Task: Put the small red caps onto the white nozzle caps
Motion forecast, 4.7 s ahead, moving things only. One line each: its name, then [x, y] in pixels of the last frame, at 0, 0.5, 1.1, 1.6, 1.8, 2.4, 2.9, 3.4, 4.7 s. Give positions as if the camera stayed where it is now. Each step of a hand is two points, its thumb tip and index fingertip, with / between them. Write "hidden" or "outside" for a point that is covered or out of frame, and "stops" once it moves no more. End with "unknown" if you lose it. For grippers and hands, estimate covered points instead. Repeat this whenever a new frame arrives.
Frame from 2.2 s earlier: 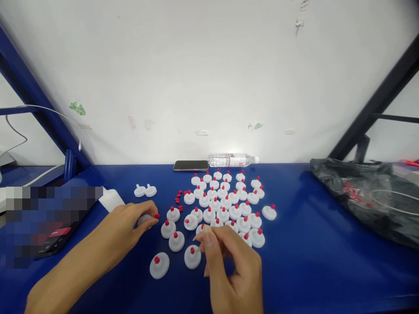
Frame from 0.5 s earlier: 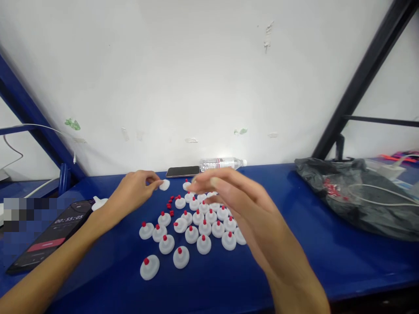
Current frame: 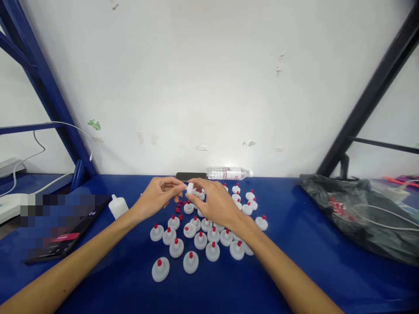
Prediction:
white nozzle cap: [191, 188] [202, 185] [199, 188] [196, 191] [196, 191] [198, 190] [194, 193] [193, 195] [167, 206]
small red cap: hidden hidden hidden hidden hidden [185, 200] [187, 191] [184, 195] hidden
left hand: [187, 186]/[185, 190] [189, 211]/[181, 213] [187, 217]/[181, 216] [189, 221]/[183, 220] [189, 220]/[183, 219] [189, 200]/[185, 201] [187, 191]/[185, 190] [189, 197]/[183, 201] [168, 197]/[162, 192]
right hand: [188, 195]/[186, 184] [199, 189]/[200, 181] [195, 193]/[196, 185] [193, 195]/[194, 186] [193, 195]/[194, 186] [194, 196]/[195, 185] [190, 199]/[189, 187] [193, 200]/[185, 189] [197, 189]/[192, 196]

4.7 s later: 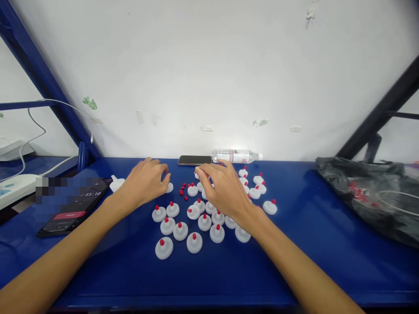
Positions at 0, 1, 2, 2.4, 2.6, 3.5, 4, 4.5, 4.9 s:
left hand: [170, 179]/[164, 174] [191, 172]/[189, 173] [189, 197]/[185, 195] [187, 178]/[181, 179] [186, 172]/[184, 173] [187, 173]/[186, 173] [189, 170]/[187, 172] [189, 173]/[185, 178] [182, 177]/[184, 181]
right hand: [199, 170]/[194, 178] [189, 181]/[190, 173] [196, 177]/[197, 172] [194, 180]/[197, 174] [192, 182]/[198, 178] [191, 178]/[194, 175] [190, 173]/[192, 172] [190, 179]/[186, 171] [186, 182]/[184, 175]

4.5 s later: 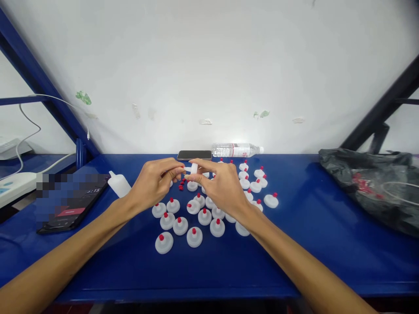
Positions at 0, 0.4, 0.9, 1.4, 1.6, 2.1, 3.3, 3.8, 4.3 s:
white nozzle cap: [193, 169] [191, 172] [188, 167] hidden hidden hidden [162, 188] stops
white nozzle cap: hidden hidden hidden hidden hidden hidden hidden [132, 150] [170, 192]
small red cap: [183, 169] [181, 173] [181, 163] hidden hidden hidden [160, 182] stops
left hand: [187, 167]/[183, 173] [180, 172]/[182, 176] [183, 162]/[181, 165] [176, 177]/[172, 172] [180, 181]/[179, 174] [181, 188]/[181, 180] unknown
right hand: [188, 174]/[184, 166] [185, 177]/[182, 170] [195, 159]/[192, 159] [196, 177]/[189, 174] [197, 183]/[191, 186] [199, 181]/[197, 186] [202, 178]/[196, 183] [196, 175]/[191, 174] [172, 189]/[172, 185]

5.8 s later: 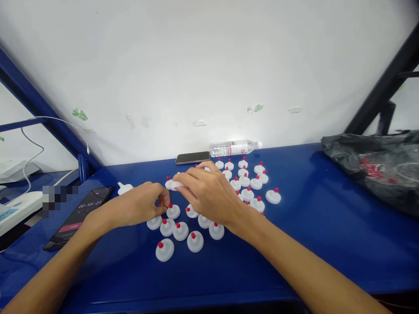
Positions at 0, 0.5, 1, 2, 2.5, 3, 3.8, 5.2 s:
white nozzle cap: [177, 185] [180, 186] [178, 182] [183, 172] [181, 176] [178, 177] [171, 196] [171, 196]
small red cap: hidden [172, 174] [172, 174] [172, 172] [171, 176] [172, 173] [166, 190] hidden
left hand: [173, 209]/[164, 210] [176, 169]/[173, 174] [175, 171]/[175, 175] [180, 172]/[176, 183] [179, 174]/[174, 186] [177, 175]/[173, 176] [136, 175]/[123, 174] [186, 179]/[182, 179]
right hand: [177, 184]/[175, 184] [195, 182]/[175, 185] [189, 181]/[175, 177] [181, 177]/[174, 164] [185, 178]/[169, 169] [186, 167]/[182, 160] [191, 171]/[183, 170] [195, 156]/[194, 147]

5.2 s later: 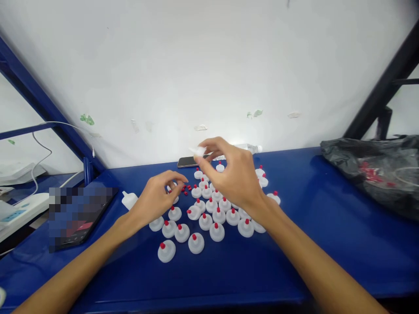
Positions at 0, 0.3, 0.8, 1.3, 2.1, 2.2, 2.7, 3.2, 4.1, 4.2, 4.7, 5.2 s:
white nozzle cap: [198, 152] [195, 161] [193, 165] [192, 166] [191, 176] [191, 177] [188, 176] [181, 186] [160, 195] [160, 195] hidden hidden
white nozzle cap: hidden hidden hidden hidden hidden hidden hidden hidden [131, 190] [137, 183] [177, 188] [201, 174]
small red cap: hidden hidden hidden hidden [181, 176] [182, 177] [180, 178] [172, 182] [157, 190] [157, 190] hidden hidden
left hand: [188, 182]/[184, 182] [187, 190]/[184, 188] [190, 190]/[186, 191] [189, 195]/[186, 194] [184, 178]/[182, 174] [184, 178]/[182, 173] [183, 178]/[183, 180] [182, 179]/[177, 183] [139, 170]/[130, 172] [143, 161]/[135, 166] [171, 162]/[176, 171] [187, 185]/[184, 184]
right hand: [196, 160]/[196, 151] [192, 166]/[191, 157] [188, 169]/[189, 162] [187, 171]/[187, 165] [190, 178]/[188, 173] [189, 178]/[187, 173] [187, 180]/[180, 172] [198, 162]/[193, 167] [194, 172]/[190, 181] [190, 175]/[185, 177] [176, 193]/[176, 184] [204, 173]/[198, 174]

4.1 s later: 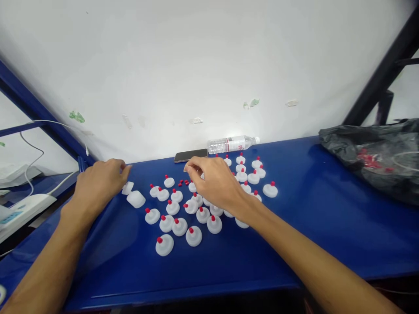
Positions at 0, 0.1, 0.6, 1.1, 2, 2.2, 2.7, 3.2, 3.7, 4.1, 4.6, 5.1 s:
white nozzle cap: [128, 188] [133, 180] [171, 183] [198, 168] [199, 176] [196, 175] [185, 163] [181, 168] [172, 173] [173, 173] [174, 188] [171, 188]
small red cap: hidden hidden hidden hidden hidden [180, 182] [179, 171] [175, 169] [170, 172] [172, 169] [171, 176] [170, 183]
left hand: [135, 167]/[125, 169] [137, 158]/[130, 163] [165, 157]/[171, 166] [184, 180]/[180, 179] [182, 189]/[179, 185] [183, 184]/[179, 182] [183, 172]/[184, 168] [178, 171]/[179, 171] [173, 170]/[175, 176] [174, 169]/[172, 171] [175, 184]/[170, 182] [150, 176]/[140, 176]
right hand: [189, 166]/[185, 175] [184, 169]/[180, 172] [171, 188]/[171, 179] [200, 167]/[194, 168] [200, 177]/[204, 183] [197, 175]/[200, 181] [188, 165]/[193, 171] [183, 177]/[180, 161] [171, 180]/[175, 166] [181, 163]/[181, 155] [190, 167]/[182, 168] [191, 167]/[181, 168]

